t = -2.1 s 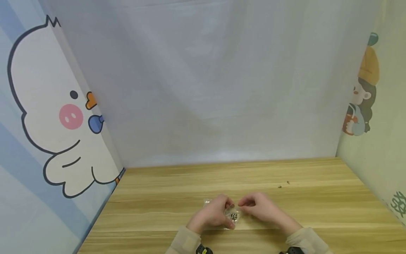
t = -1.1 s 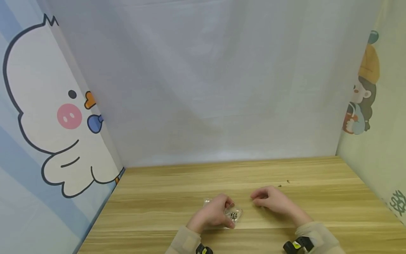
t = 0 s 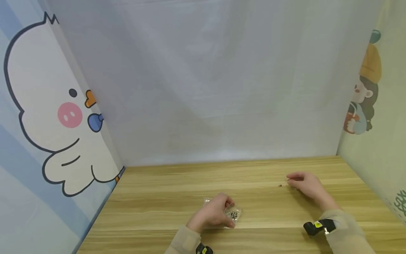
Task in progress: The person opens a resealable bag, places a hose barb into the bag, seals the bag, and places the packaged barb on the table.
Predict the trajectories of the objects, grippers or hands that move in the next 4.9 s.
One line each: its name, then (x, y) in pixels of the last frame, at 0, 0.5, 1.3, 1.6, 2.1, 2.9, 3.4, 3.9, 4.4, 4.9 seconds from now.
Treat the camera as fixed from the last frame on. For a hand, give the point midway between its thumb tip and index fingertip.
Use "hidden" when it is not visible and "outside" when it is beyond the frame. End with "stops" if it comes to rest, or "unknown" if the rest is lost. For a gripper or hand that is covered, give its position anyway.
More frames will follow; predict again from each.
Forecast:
small metal hose barb: (288, 181) (288, 182) (287, 181) (287, 183) (287, 183) (286, 186) (286, 187) (276, 190) (258, 200) (249, 204)
right hand: (280, 176) (281, 177) (281, 178) (281, 179) (281, 180) (281, 183) (280, 183) (269, 187) (253, 197) (245, 201)

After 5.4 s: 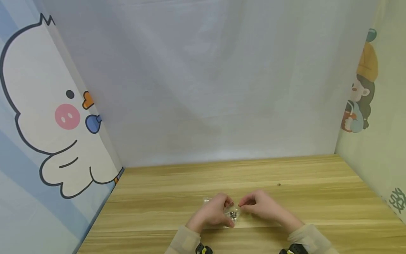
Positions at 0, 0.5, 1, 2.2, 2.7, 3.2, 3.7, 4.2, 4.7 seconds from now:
right hand: (235, 203) (230, 201) (230, 200) (238, 194) (257, 182) (272, 177) (271, 181) stops

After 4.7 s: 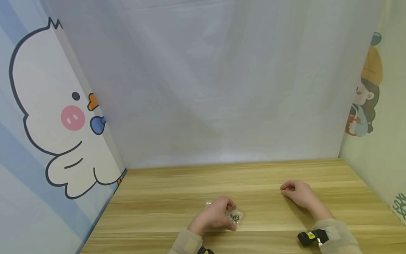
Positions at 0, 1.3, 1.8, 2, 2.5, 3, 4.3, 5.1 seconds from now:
small metal hose barb: (282, 189) (280, 191) (273, 193) (261, 198) (239, 208) (236, 208) hidden hidden
left hand: (231, 212) (231, 213) (232, 213) (232, 213) (232, 212) (232, 213) (229, 210) (228, 190)
right hand: (275, 187) (274, 187) (266, 190) (256, 195) (235, 204) (232, 204) (234, 220) (247, 197)

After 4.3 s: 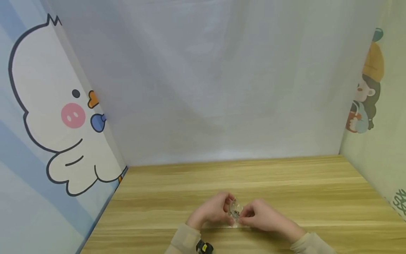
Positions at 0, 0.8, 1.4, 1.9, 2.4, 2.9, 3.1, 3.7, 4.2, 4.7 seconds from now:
clear resealable bag with small metal parts: (235, 212) (236, 207) (245, 193) (244, 190) (245, 193) (246, 192) (245, 193) (246, 194) stops
left hand: (230, 207) (229, 187) (230, 177) (229, 174) (230, 175) (230, 175) (230, 175) (230, 175) (232, 178) (235, 180)
right hand: (235, 216) (248, 194) (253, 174) (253, 176) (255, 175) (256, 175) (254, 176) (254, 177) (252, 180) (250, 182)

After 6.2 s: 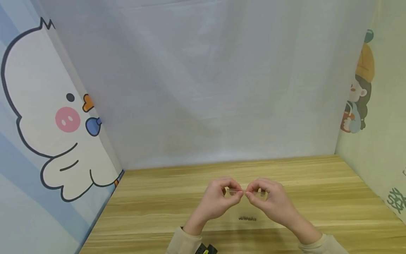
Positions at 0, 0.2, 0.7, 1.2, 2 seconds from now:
clear resealable bag with small metal parts: (246, 207) (245, 208) (259, 194) (249, 205) hidden
left hand: (238, 189) (237, 189) (213, 177) (232, 183) unknown
right hand: (241, 190) (242, 190) (259, 178) (249, 187) unknown

